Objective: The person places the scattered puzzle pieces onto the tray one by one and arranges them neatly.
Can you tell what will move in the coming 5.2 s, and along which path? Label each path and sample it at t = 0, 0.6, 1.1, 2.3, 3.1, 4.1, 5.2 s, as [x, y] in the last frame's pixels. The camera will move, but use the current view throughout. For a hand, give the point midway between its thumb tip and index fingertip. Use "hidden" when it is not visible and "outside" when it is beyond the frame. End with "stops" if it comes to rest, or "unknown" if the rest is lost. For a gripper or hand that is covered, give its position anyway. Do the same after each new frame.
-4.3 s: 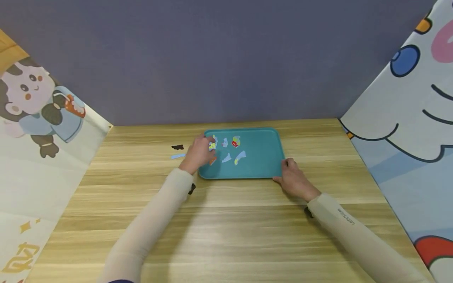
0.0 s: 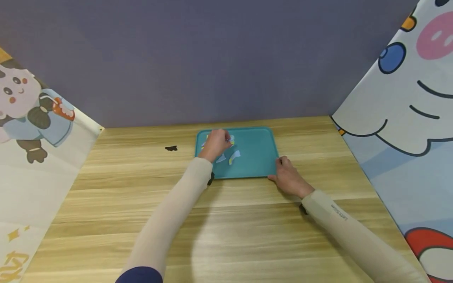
light blue elongated puzzle piece: [231, 140] [240, 142] hidden [242, 140] stops
left hand: [231, 141] [240, 141] [245, 135] [224, 130] [189, 133] [175, 148] [175, 148]

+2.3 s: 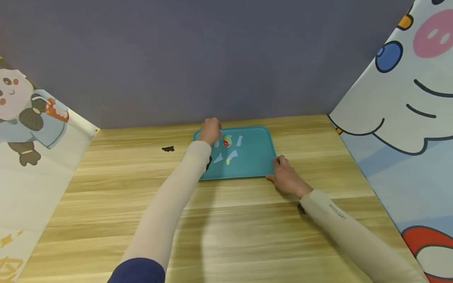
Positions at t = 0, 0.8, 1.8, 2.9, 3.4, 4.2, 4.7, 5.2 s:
small black puzzle piece: [168, 149] hidden [172, 149] [169, 148] [169, 147] [197, 143] hidden hidden
left hand: [221, 130] [186, 133] [172, 149] [172, 148] [171, 150] [198, 144] [236, 150] [249, 153]

